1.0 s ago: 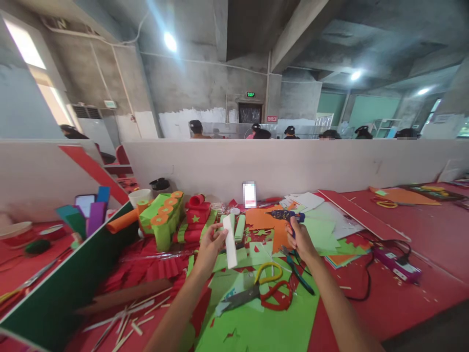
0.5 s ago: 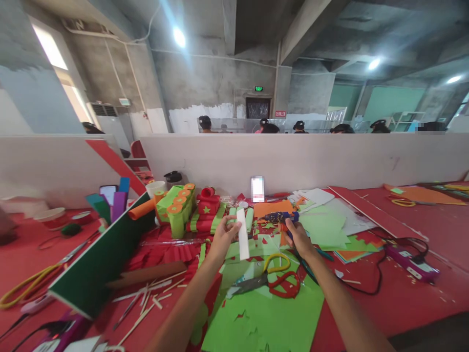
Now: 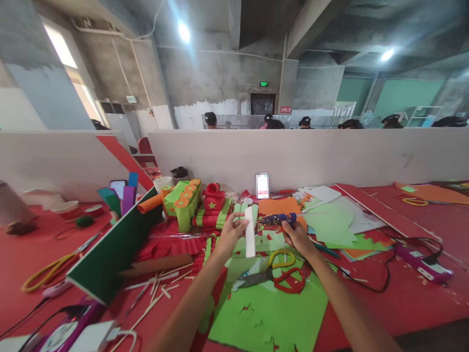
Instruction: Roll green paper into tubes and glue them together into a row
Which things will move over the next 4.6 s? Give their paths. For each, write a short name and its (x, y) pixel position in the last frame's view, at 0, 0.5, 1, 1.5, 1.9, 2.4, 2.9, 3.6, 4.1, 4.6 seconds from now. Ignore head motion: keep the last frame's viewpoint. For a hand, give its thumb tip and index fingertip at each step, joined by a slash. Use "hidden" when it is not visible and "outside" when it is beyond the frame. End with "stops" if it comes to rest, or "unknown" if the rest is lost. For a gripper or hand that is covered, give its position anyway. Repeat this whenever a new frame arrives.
blue hot glue gun: (282, 220) (280, 223) (281, 223) (281, 221) (280, 223) (280, 228) (281, 226) (279, 231) (280, 228) (282, 227)
right hand: (282, 222)/(290, 242) (280, 225)/(287, 242) (279, 226)/(282, 239) (280, 224)/(286, 237) (279, 226)/(288, 240) (280, 231)/(283, 243) (278, 230)/(283, 239) (276, 236)/(279, 243) (278, 233)/(285, 242) (279, 232)/(284, 240)

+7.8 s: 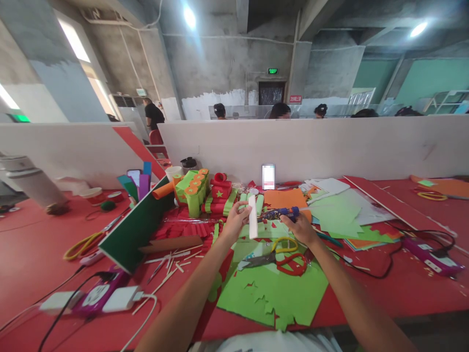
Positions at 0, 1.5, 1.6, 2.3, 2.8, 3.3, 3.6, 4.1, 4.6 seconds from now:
white folded paper strip: (253, 216) (256, 220) (257, 221) (260, 226) (262, 215) (260, 207) (263, 210) (265, 222) (262, 230)
blue hot glue gun: (284, 214) (288, 211) (289, 211) (296, 203) (297, 201) (302, 201) (300, 201) (300, 203) (291, 206)
left hand: (253, 208)/(249, 205) (258, 211)/(254, 207) (258, 211)/(254, 207) (262, 216)/(259, 211) (258, 212)/(249, 204) (258, 211)/(245, 199) (262, 214)/(248, 199) (261, 220)/(255, 211) (265, 233)/(260, 225)
right hand: (281, 217)/(285, 226) (285, 213)/(289, 224) (286, 213)/(290, 223) (294, 204)/(295, 217) (289, 209)/(288, 209) (287, 210)/(291, 208) (284, 210)/(289, 210) (283, 213)/(287, 212) (276, 219)/(278, 219)

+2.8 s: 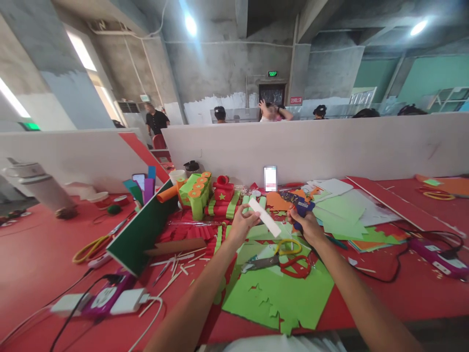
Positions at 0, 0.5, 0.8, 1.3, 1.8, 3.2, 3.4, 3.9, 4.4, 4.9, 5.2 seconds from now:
white folded paper strip: (265, 217) (262, 209) (266, 212) (268, 224) (265, 232) (257, 226) (256, 226) (255, 225) stops
blue hot glue gun: (300, 202) (305, 203) (303, 203) (303, 204) (293, 208) (295, 209) (295, 209) (293, 211) (293, 211) (292, 210) (289, 214)
left hand: (261, 214)/(251, 207) (260, 213)/(247, 201) (265, 216)/(251, 202) (264, 222)/(257, 213) (268, 235)/(263, 227) (261, 219)/(250, 211) (261, 220)/(250, 211) (259, 218)/(248, 210) stops
right hand: (291, 210)/(291, 211) (290, 212)/(293, 210) (286, 212)/(291, 212) (286, 215)/(290, 214) (278, 221)/(281, 221) (291, 209)/(292, 223) (291, 209)/(293, 224) (287, 212)/(292, 228) (288, 212)/(289, 223) (286, 211)/(291, 225) (284, 216)/(290, 228)

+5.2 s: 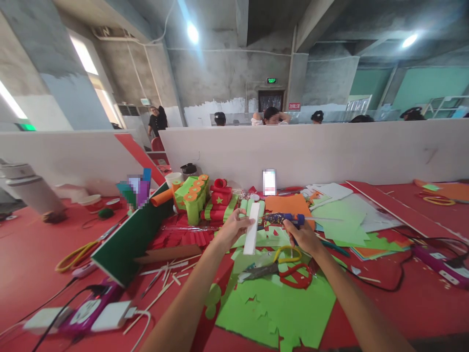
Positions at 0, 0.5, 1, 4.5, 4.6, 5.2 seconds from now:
blue hot glue gun: (289, 219) (290, 217) (289, 219) (283, 232) (283, 231) (285, 221)
right hand: (284, 221)/(289, 234) (285, 219)/(287, 230) (283, 221)/(291, 234) (279, 238)/(275, 235) unknown

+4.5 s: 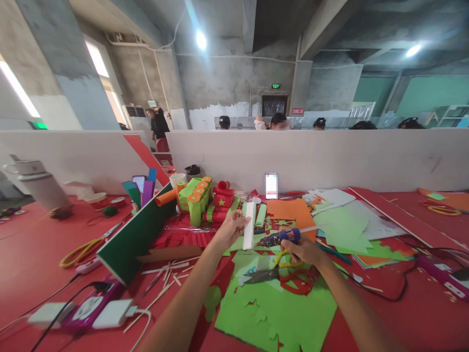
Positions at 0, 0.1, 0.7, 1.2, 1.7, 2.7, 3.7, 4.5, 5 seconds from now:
white folded paper strip: (249, 226) (250, 226) (252, 229) (252, 228) (252, 229) (253, 232) (254, 233) (256, 236) (256, 236)
blue hot glue gun: (284, 237) (285, 235) (287, 225) (287, 228) (287, 228) (290, 222) (294, 221) (294, 222) (296, 226)
left hand: (251, 220)/(241, 214) (252, 220)/(241, 215) (255, 222)/(246, 217) (254, 222)/(245, 216) (255, 223)/(246, 217) (257, 226)/(248, 218) (258, 229)/(248, 219) (260, 232)/(252, 221) (262, 232)/(251, 221)

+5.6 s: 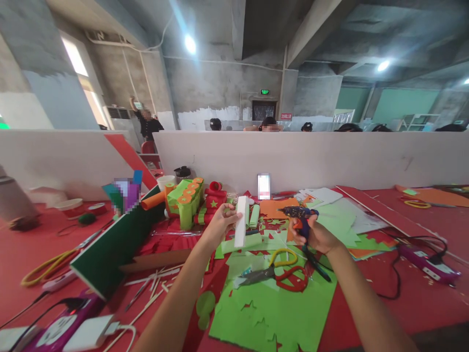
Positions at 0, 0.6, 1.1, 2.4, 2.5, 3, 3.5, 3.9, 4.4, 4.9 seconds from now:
white folded paper strip: (240, 222) (241, 223) (242, 223) (254, 255) (253, 256) (277, 220) (286, 207) (286, 211) (283, 217) (282, 222)
blue hot glue gun: (301, 214) (298, 214) (298, 224) stops
light green paper tube: (244, 242) (244, 242) (244, 242) (244, 242) (244, 242) (244, 242) (250, 229) (250, 227) (250, 230) (251, 235)
left hand: (243, 215)/(233, 209) (244, 217)/(233, 210) (245, 217)/(234, 211) (263, 250)/(258, 233) (263, 253)/(258, 235) (252, 229)/(249, 227) (251, 239)/(251, 231) (253, 235)/(252, 226) (252, 244)/(250, 232) (253, 246)/(251, 234)
right hand: (310, 217)/(295, 226) (301, 225)/(306, 226) (299, 233)/(302, 230) (270, 231)/(269, 221) (269, 234)/(268, 223) (295, 213)/(298, 206) (306, 205)/(311, 201) (306, 206)/(311, 200) (302, 210)/(306, 203) (300, 213)/(303, 205)

